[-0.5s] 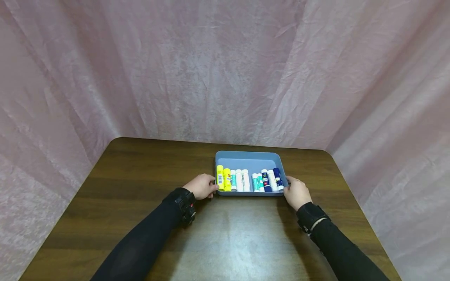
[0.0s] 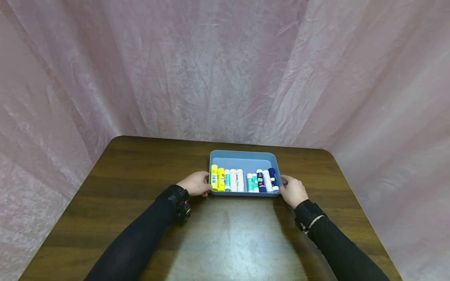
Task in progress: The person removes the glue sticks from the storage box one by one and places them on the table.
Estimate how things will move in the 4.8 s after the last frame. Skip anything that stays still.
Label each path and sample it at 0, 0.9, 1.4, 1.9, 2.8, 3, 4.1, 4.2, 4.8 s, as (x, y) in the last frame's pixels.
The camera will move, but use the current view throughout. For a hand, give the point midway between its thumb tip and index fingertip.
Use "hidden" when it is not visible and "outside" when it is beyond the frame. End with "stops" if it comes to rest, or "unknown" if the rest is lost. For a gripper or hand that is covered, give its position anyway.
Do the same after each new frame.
blue-gray storage tray: (245, 173) (226, 178) (218, 182) (213, 185) (211, 188) stops
navy glue stick with navy cap: (274, 179) (256, 185) (250, 190) (246, 193) stops
white glue stick: (267, 181) (249, 186) (243, 192) (239, 195) (237, 197) stops
left hand: (209, 182) (186, 188) (179, 192) (173, 196) (169, 197) (169, 197) (171, 180) stops
right hand: (279, 181) (261, 187) (254, 192) (250, 195) (247, 198) (248, 198) (248, 198) (248, 197) (246, 187)

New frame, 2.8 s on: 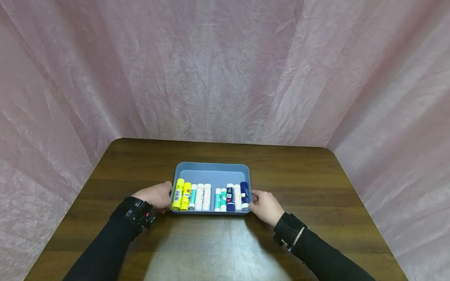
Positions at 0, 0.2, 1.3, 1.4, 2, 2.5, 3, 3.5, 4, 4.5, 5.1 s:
left hand: (170, 199) (170, 198) (172, 181) stops
right hand: (249, 198) (249, 198) (249, 198) (249, 197) (247, 187) (241, 184) (240, 185) (240, 187) (239, 187) (235, 188) (235, 188)

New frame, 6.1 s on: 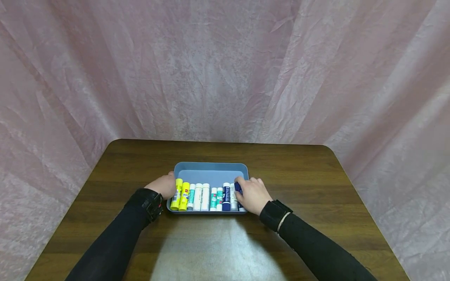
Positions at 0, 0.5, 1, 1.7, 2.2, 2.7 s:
navy glue stick with navy cap: (240, 196) (241, 195) (241, 193) (244, 189) (248, 185) (253, 181)
right hand: (233, 187) (234, 185) (234, 183) (237, 178) (241, 174) (247, 171)

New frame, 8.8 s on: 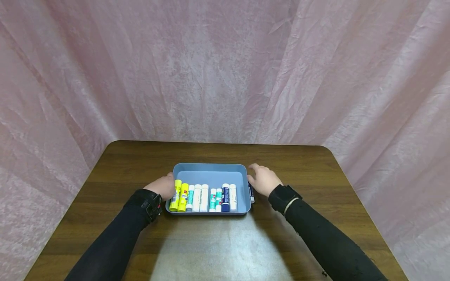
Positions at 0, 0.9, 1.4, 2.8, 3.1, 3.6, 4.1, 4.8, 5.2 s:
right hand: (246, 171) (233, 178) (230, 183) (228, 190) (228, 190) (227, 192) (227, 191) (228, 190) (228, 187)

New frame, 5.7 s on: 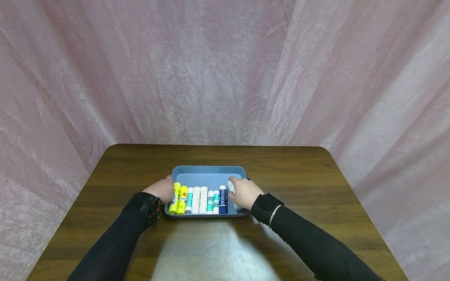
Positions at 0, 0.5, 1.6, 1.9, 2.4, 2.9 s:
white glue stick: (234, 195) (236, 192) (242, 183) (245, 181) (249, 180) (254, 181)
right hand: (227, 186) (228, 183) (235, 173) (238, 172) (243, 171) (249, 171)

